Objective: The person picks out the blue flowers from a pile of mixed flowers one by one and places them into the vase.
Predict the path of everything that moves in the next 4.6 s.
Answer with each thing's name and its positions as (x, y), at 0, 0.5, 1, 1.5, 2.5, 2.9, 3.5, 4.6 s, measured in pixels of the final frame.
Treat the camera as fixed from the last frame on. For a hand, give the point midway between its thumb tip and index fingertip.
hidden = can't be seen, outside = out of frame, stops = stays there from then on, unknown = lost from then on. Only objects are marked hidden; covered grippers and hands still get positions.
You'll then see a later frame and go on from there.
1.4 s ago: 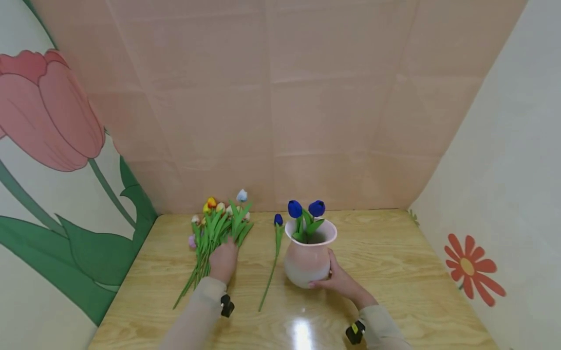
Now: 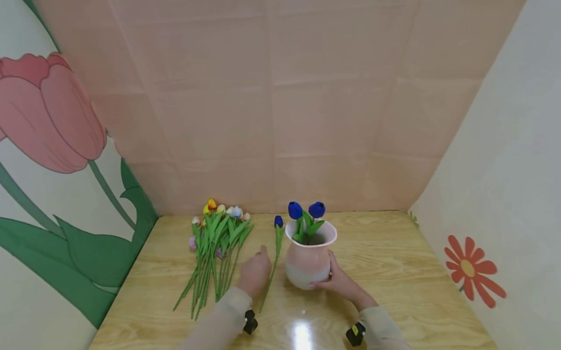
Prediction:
dark blue tulip: (278, 252) (277, 252) (273, 248) (271, 213) (290, 199) (296, 201) (307, 206) (399, 217)
left hand: (278, 255) (285, 270) (276, 256) (274, 233) (284, 230) (287, 233) (293, 235) (286, 238)
right hand: (330, 265) (330, 265) (331, 265) (330, 265) (333, 264) (372, 231) (324, 204) (395, 214)

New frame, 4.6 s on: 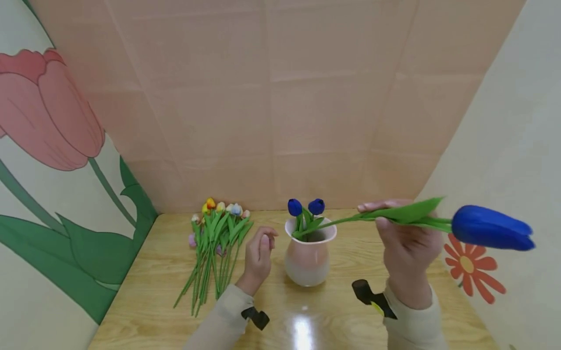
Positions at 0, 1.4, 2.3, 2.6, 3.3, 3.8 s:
dark blue tulip: (399, 215) (304, 233) (304, 233) (304, 233) (304, 233) (284, 222)
pink and white ceramic vase: (308, 256) (308, 256) (308, 256) (308, 256) (308, 255) (292, 245)
left hand: (286, 235) (285, 239) (284, 240) (283, 242) (278, 245) (276, 244)
right hand: (394, 212) (347, 224) (341, 262) (332, 267) (329, 265) (315, 255)

